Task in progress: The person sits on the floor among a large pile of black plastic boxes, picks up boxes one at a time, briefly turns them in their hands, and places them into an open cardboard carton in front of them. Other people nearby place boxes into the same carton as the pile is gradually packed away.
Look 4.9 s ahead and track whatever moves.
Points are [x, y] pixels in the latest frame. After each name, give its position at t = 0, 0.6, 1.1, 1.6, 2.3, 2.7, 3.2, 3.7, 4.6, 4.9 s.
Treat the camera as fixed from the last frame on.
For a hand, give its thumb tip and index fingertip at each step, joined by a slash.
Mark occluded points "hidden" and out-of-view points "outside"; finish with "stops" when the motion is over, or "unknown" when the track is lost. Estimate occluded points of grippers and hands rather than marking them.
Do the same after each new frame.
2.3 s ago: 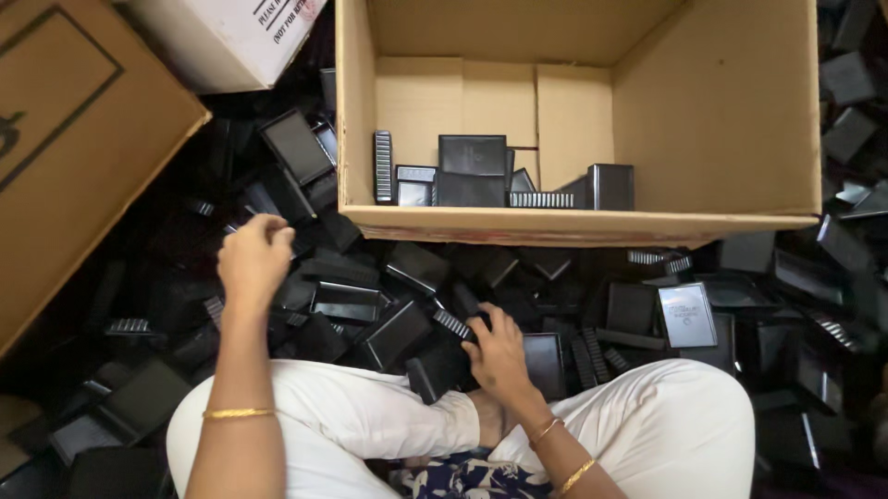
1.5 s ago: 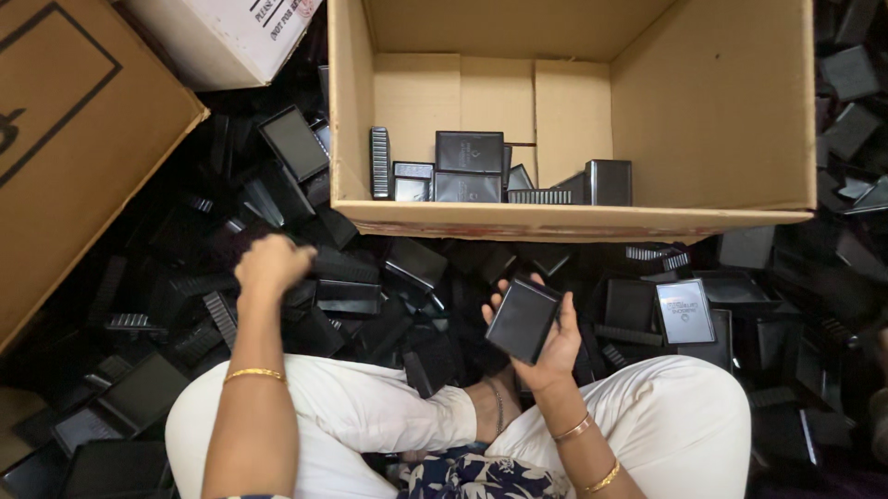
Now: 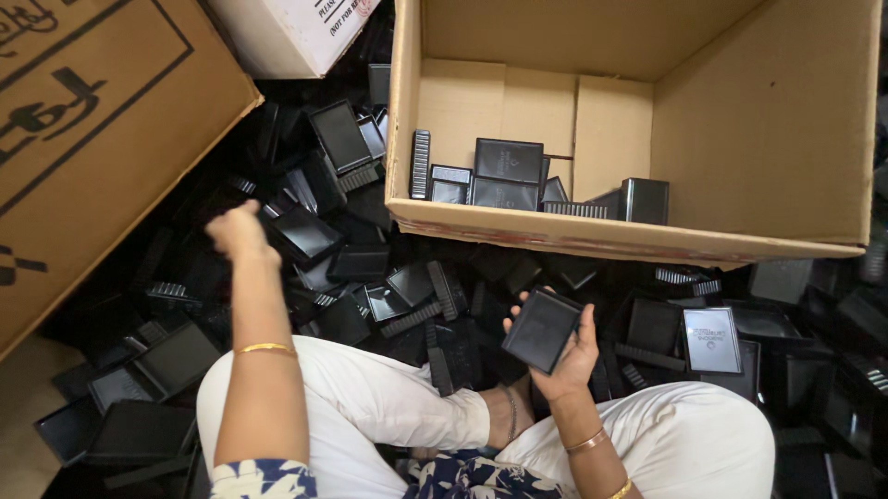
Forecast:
black plastic box: [541, 330] [540, 330] [540, 330] [542, 328] [547, 328] [546, 327] [546, 325] [519, 321] [507, 310] [509, 310]
left hand: [255, 203]/[233, 207] [381, 236]/[374, 229] [435, 299]/[425, 255] [490, 366]/[496, 345] [408, 270]/[404, 234] [408, 272]/[406, 239] [406, 252]/[404, 242] [524, 341]/[499, 314] [519, 331]/[511, 297] [526, 334]/[521, 294]
right hand: [594, 307]/[546, 289] [590, 306]/[543, 289] [594, 306]/[546, 288] [595, 306]/[545, 287] [603, 306]/[553, 286] [600, 304]/[551, 284] [601, 301]/[553, 283] [553, 305]/[530, 285] [531, 318]/[522, 283] [539, 314]/[521, 279]

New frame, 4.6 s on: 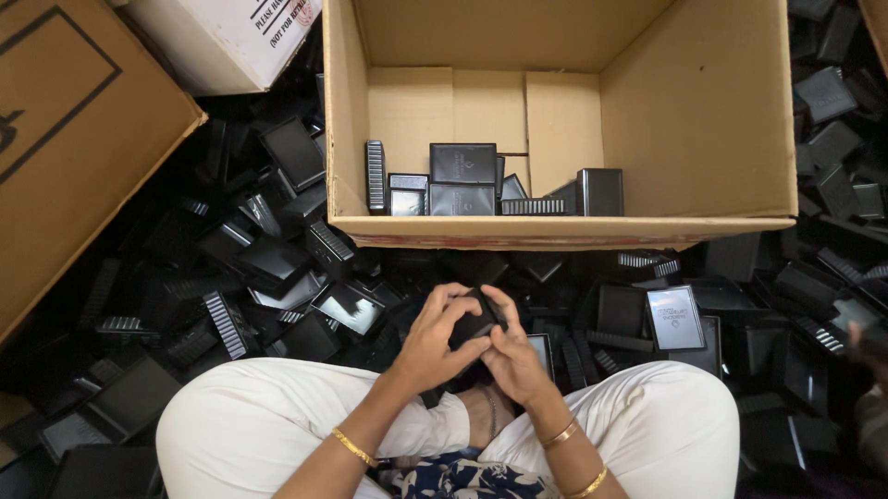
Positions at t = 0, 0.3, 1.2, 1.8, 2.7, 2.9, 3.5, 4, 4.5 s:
black plastic box: [475, 317] [476, 318] [488, 290] [481, 118] [521, 164] stops
black plastic box lid: [468, 319] [471, 319] [491, 286] hidden hidden hidden hidden hidden hidden
black ribbed plastic box: [472, 309] [472, 309] [472, 309] [472, 309] [480, 294] [475, 294] [492, 319] [492, 317] [484, 322]
left hand: [483, 341]/[473, 307] [490, 343]/[482, 303] [481, 299]/[469, 269] [397, 253]/[382, 223] [353, 249]/[351, 247] [369, 256]/[370, 246] [459, 315]/[467, 302] [203, 209]/[198, 204] [257, 207]/[235, 192]
right hand: [495, 326]/[485, 290] [502, 321]/[485, 286] [518, 305]/[509, 294] [458, 350]/[481, 296] [491, 309]/[489, 300] [508, 306]/[502, 281] [506, 301]/[502, 290] [507, 299]/[498, 291] [496, 302]/[486, 294]

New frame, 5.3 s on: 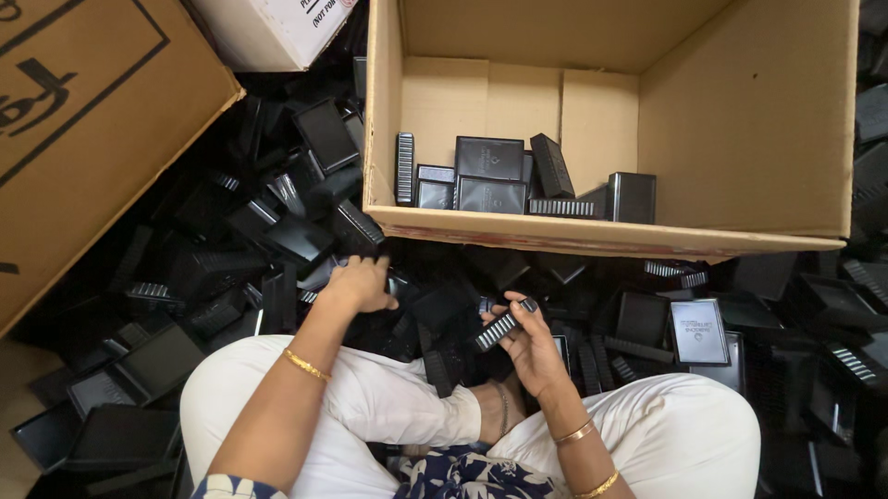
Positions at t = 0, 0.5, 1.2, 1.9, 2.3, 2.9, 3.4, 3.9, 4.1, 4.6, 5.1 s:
black ribbed plastic box: [502, 324] [507, 324] [507, 323] [526, 320] [520, 324] [516, 326] [513, 328] [490, 337] [472, 341] [470, 341] [482, 332]
black plastic box lid: hidden hidden hidden hidden hidden hidden hidden [411, 282] [453, 339] [455, 341] [465, 333]
left hand: [392, 306]/[384, 263] [361, 271]/[359, 263] [348, 259]/[352, 259] [364, 261]/[344, 252] [362, 252]/[351, 254] [368, 253]/[358, 235] [389, 234]/[360, 212] [447, 323]/[400, 263] [483, 373]/[457, 289] [485, 382]/[463, 275] [485, 365]/[473, 285]
right hand: [518, 305]/[507, 295] [523, 304]/[511, 294] [522, 304]/[511, 294] [544, 304]/[534, 290] [537, 305]/[527, 291] [533, 306]/[523, 294] [530, 308]/[523, 294] [490, 339]/[499, 294] [468, 385]/[470, 310] [461, 380]/[467, 310] [472, 371]/[493, 299]

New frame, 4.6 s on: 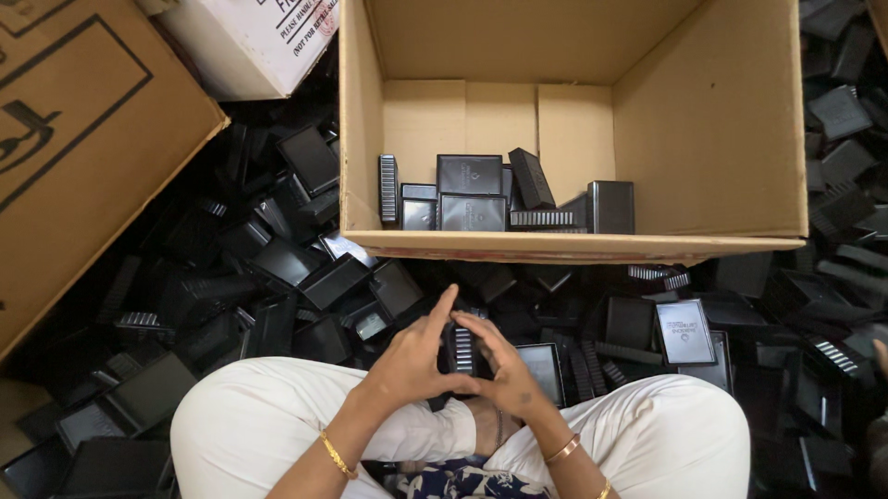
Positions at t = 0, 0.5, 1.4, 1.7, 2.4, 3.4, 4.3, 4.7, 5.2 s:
black ribbed plastic box: [462, 349] [473, 340] [468, 349] [478, 336] [487, 329] [413, 177] stops
black plastic box lid: [447, 351] [456, 341] [450, 352] [472, 336] [487, 322] hidden hidden hidden hidden
black ribbed plastic box: hidden hidden hidden hidden hidden [442, 344] [452, 315] [456, 312] [446, 301]
black plastic box lid: hidden hidden hidden hidden hidden hidden hidden [546, 280] [529, 304]
left hand: [478, 390]/[451, 284] [478, 372]/[460, 293] [471, 373]/[462, 321] [483, 380]/[472, 318] [453, 337]/[445, 311] [432, 312]/[437, 297] [460, 320]/[451, 296] [461, 320]/[452, 297] [452, 310]/[437, 284]
right hand: [455, 389]/[457, 319] [466, 380]/[482, 306] [455, 382]/[465, 315] [496, 338]/[498, 300] [505, 334]/[510, 316] [447, 376]/[457, 344] [490, 332]/[503, 316] [549, 287]/[553, 271] [546, 319]/[557, 288]

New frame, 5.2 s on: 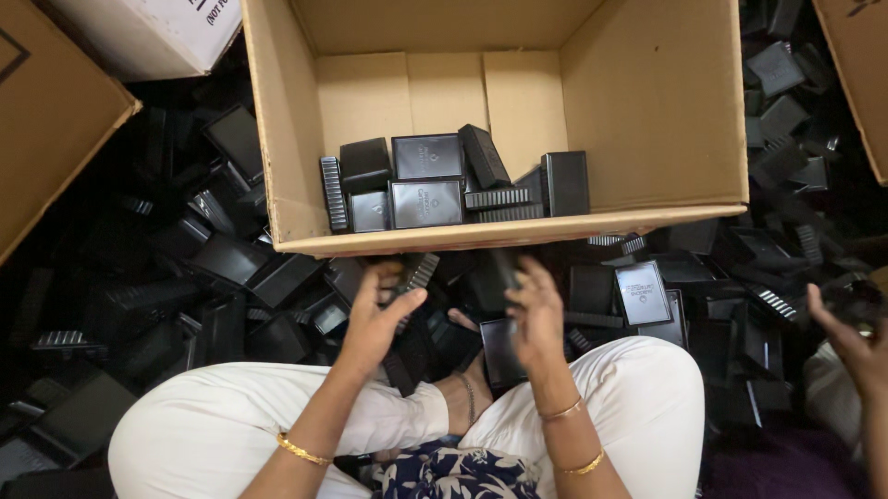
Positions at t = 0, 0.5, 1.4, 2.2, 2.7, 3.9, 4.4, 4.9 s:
black ribbed plastic box: [412, 284] [408, 269] [443, 293] [458, 301] [462, 292] [351, 117] stops
black plastic box lid: [495, 280] [462, 277] [457, 290] [463, 298] [463, 292] hidden hidden hidden
black ribbed plastic box: hidden hidden hidden hidden hidden [443, 318] [410, 296] [413, 297]
left hand: [419, 294]/[401, 268] [391, 247]/[386, 238] [439, 298]/[423, 277] [469, 340]/[453, 292] [442, 320]/[436, 288] [447, 350]/[430, 293] [423, 328]/[402, 278] [427, 330]/[404, 279]
right hand: [514, 293]/[522, 261] [472, 297]/[474, 293] [482, 309]/[512, 250] [484, 319]/[526, 249] [484, 302]/[486, 268] [458, 315]/[461, 272] [518, 297]/[545, 279] [478, 313]/[501, 293]

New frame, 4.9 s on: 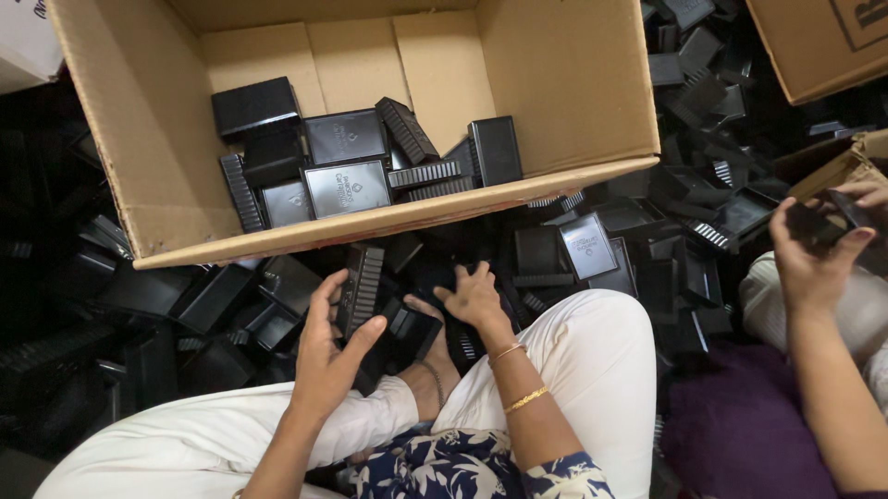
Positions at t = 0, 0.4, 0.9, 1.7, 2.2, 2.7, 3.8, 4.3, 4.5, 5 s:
black ribbed plastic box: [361, 291] [360, 289] [361, 287] [412, 301] [413, 304] [403, 288] [293, 67] [333, 93] stops
black plastic box half: hidden hidden hidden hidden hidden hidden [381, 304] [366, 338] [345, 312] [311, 298]
left hand: [380, 322]/[348, 274] [378, 319]/[343, 272] [372, 319]/[335, 272] [416, 331]/[395, 284] [419, 342]/[404, 286] [386, 323]/[371, 298] [357, 323]/[347, 300] [370, 345]/[380, 320] [330, 306]/[341, 290] [303, 295]/[308, 276]
right hand: [438, 291]/[459, 267] [463, 253]/[480, 231] [491, 233]/[497, 209] [435, 286]/[415, 250] [434, 291]/[416, 257] [431, 285]/[420, 264] [384, 329]/[388, 307] [396, 320]/[380, 310] [404, 292]/[409, 270] [396, 324]/[394, 288]

